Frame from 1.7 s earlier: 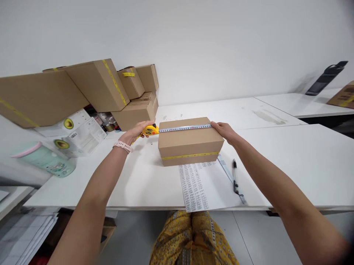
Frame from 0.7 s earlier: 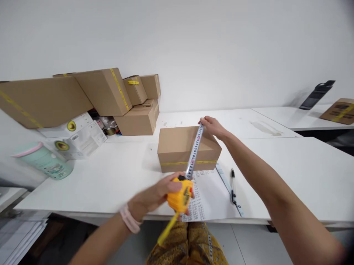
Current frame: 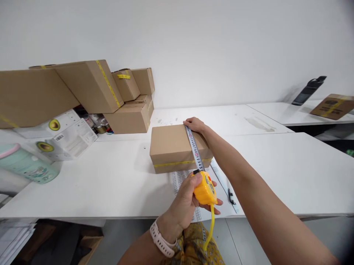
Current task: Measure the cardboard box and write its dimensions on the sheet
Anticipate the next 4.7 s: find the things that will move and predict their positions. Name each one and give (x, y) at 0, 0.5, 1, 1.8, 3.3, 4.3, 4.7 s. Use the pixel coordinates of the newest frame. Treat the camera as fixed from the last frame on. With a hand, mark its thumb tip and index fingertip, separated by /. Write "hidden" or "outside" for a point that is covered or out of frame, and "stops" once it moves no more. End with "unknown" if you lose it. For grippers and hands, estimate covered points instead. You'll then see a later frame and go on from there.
cardboard box with yellow tape stripe: (180, 147) (180, 147) (183, 142) (182, 138) (174, 153) (177, 151) (174, 132)
yellow tape measure: (204, 188) (152, 185) (145, 152) (189, 207) hidden (179, 188) (177, 159)
white sheet with columns of numbers: (196, 193) (196, 193) (196, 193) (196, 193) (196, 193) (198, 191) (192, 179)
left hand: (202, 173)/(208, 178) (159, 183)/(154, 171) (147, 147)/(147, 143) (194, 202)/(193, 196) unknown
right hand: (187, 122)/(187, 128) (216, 120)/(211, 126) (204, 120)/(206, 124) (202, 121)/(189, 112) (199, 160)/(195, 151) (203, 197)/(199, 194) (203, 197)/(199, 195)

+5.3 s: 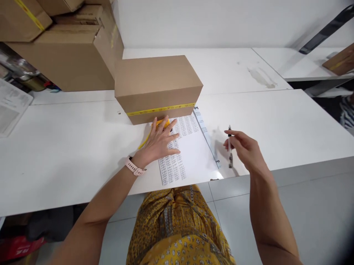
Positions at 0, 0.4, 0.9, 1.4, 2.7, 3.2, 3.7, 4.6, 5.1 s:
black and white pen: (230, 146) (218, 124) (205, 135) (219, 127) (208, 130) stops
left hand: (179, 150)/(179, 137) (178, 152)/(178, 137) (177, 147)/(177, 138) (174, 140)/(176, 140) stops
right hand: (229, 137)/(224, 133) (210, 116)/(202, 126) (184, 129)/(188, 131) (196, 125)/(198, 127) (186, 132)/(192, 136) (187, 132)/(193, 135) stops

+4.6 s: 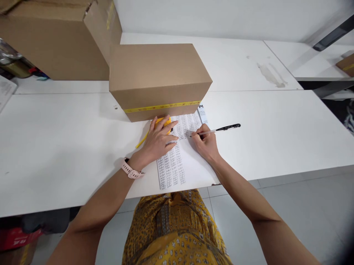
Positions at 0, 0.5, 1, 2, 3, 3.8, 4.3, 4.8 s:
yellow tape measure: (165, 124) (165, 124) (165, 124) (165, 124) (166, 123) (172, 136) (74, 60) (84, 62)
black and white pen: (216, 130) (215, 130) (215, 130) (217, 129) (225, 142) (246, 184) stops
left hand: (175, 141)/(177, 142) (175, 141)/(177, 141) (174, 141)/(177, 142) (175, 141)/(178, 142) (171, 136)/(177, 129) (173, 144)/(171, 124) (67, 44)/(62, 38) (79, 41)/(86, 48)
right hand: (192, 134)/(198, 137) (192, 133)/(197, 136) (192, 134)/(198, 137) (194, 133)/(199, 136) (225, 134)/(217, 128) (184, 126)/(184, 128) (212, 51)/(217, 53) (192, 59)/(192, 70)

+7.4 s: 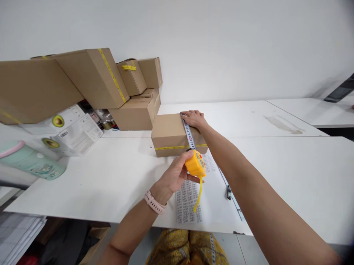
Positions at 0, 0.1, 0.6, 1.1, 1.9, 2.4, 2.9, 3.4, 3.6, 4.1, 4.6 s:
cardboard box with yellow tape stripe: (177, 135) (177, 135) (177, 135) (177, 135) (181, 136) (184, 128) (179, 125) (180, 125) (179, 124) (180, 125) (180, 133)
yellow tape measure: (195, 163) (195, 164) (194, 163) (195, 164) (152, 151) (148, 136) (186, 184) (186, 187) (185, 184) (184, 187) (188, 241)
left hand: (195, 151)/(200, 157) (194, 150)/(200, 156) (193, 149)/(199, 156) (192, 150)/(199, 157) (155, 146)/(152, 143) (153, 133)/(151, 129) (191, 181)/(189, 175) (191, 184)/(188, 177) (193, 184)/(189, 176) (193, 189)/(189, 178) (196, 257)/(194, 219)
right hand: (184, 115)/(181, 113) (184, 115)/(181, 113) (185, 116)/(182, 112) (184, 113)/(181, 114) (209, 122)/(204, 121) (201, 106)/(202, 110) (199, 108)/(192, 103) (191, 111)/(181, 105) (190, 110)/(181, 105) (191, 111)/(184, 101) (206, 142)/(196, 133)

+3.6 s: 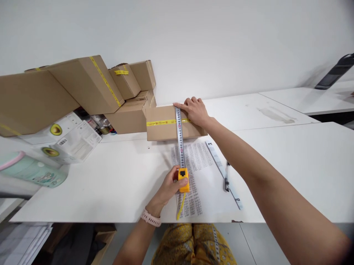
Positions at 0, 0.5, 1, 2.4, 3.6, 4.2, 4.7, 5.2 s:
cardboard box with yellow tape stripe: (174, 123) (175, 123) (176, 131) stops
yellow tape measure: (183, 180) (183, 183) (189, 233) (162, 127) (159, 127) stops
black and white pen: (227, 176) (227, 176) (227, 176) (242, 167) (233, 165) stops
left hand: (189, 178)/(186, 172) (189, 183)/(187, 174) (195, 246)/(193, 212) (167, 131)/(166, 122) (206, 193)/(206, 172) stops
right hand: (183, 109)/(174, 104) (184, 109)/(176, 101) (199, 137)/(190, 130) (236, 157)/(231, 153) (206, 160)/(213, 165) (205, 161)/(214, 168) stops

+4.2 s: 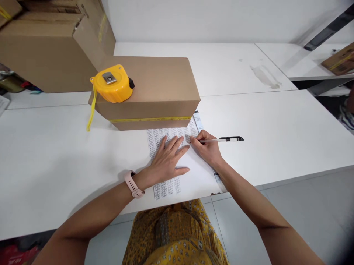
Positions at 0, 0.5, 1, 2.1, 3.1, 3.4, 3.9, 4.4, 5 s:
black and white pen: (217, 140) (217, 140) (218, 140) (220, 139) (218, 133) stops

